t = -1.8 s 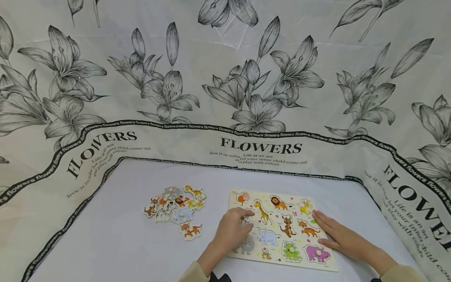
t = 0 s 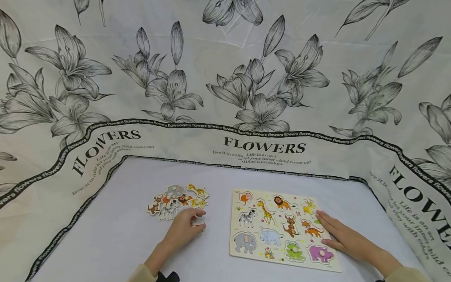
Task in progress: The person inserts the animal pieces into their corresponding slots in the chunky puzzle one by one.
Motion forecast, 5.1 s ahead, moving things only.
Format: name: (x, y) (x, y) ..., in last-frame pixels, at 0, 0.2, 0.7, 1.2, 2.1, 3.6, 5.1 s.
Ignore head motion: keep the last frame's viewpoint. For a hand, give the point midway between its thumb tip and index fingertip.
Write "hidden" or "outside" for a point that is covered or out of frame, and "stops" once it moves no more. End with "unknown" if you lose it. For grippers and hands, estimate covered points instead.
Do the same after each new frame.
left hand: (213, 219) (211, 220) (206, 222) (203, 226) (204, 227) (204, 225) (210, 224)

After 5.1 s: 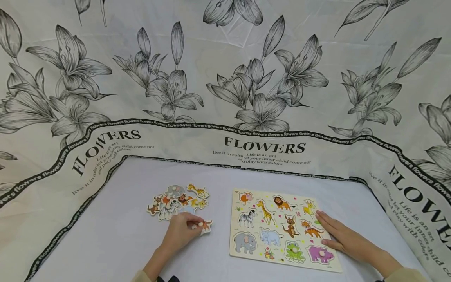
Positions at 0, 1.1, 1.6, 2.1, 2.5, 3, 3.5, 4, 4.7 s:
orange tiger puzzle piece: (201, 226) (218, 222) (223, 223) (228, 223) (231, 221) (242, 221) (254, 224) (263, 224) (279, 227)
left hand: (209, 224) (227, 220) (232, 220) (236, 220) (239, 219) (250, 220) (262, 221) (270, 222) (285, 224)

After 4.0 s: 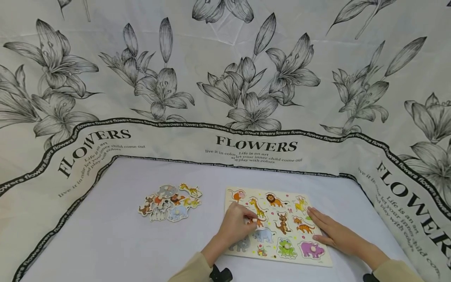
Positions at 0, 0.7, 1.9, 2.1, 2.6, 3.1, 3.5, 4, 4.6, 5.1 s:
orange tiger puzzle piece: (256, 222) (271, 224) (293, 222) (296, 220) (299, 221) (302, 224) (305, 226) (307, 227) stops
left hand: (263, 219) (277, 222) (299, 217) (302, 216) (306, 217) (308, 220) (312, 222) stops

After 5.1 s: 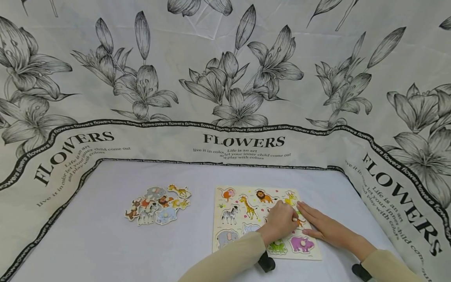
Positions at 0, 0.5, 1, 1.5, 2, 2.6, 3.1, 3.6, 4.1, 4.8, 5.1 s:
left hand: (303, 219) (304, 219) (303, 220) (302, 218) (298, 216) (293, 214) (284, 210) (273, 204) (260, 200) (239, 194) (233, 192)

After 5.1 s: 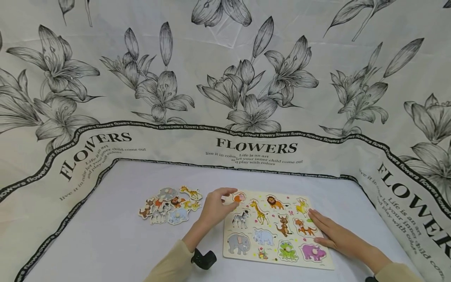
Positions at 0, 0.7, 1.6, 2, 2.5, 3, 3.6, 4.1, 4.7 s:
left hand: (245, 195) (227, 196) (197, 200) (187, 201) (182, 206) (185, 211) (187, 212) stops

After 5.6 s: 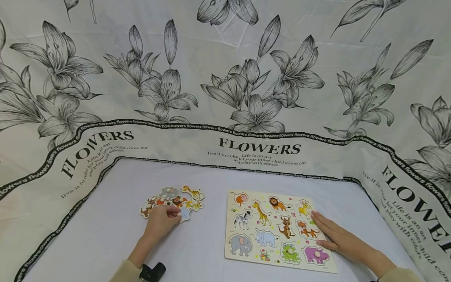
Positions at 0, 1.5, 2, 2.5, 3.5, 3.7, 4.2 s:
light blue rhino puzzle piece: (182, 214) (194, 218) (204, 218) (214, 219) (237, 224) (240, 226) (246, 228)
left hand: (189, 214) (199, 217) (208, 217) (219, 218) (241, 222) (245, 224) (251, 227)

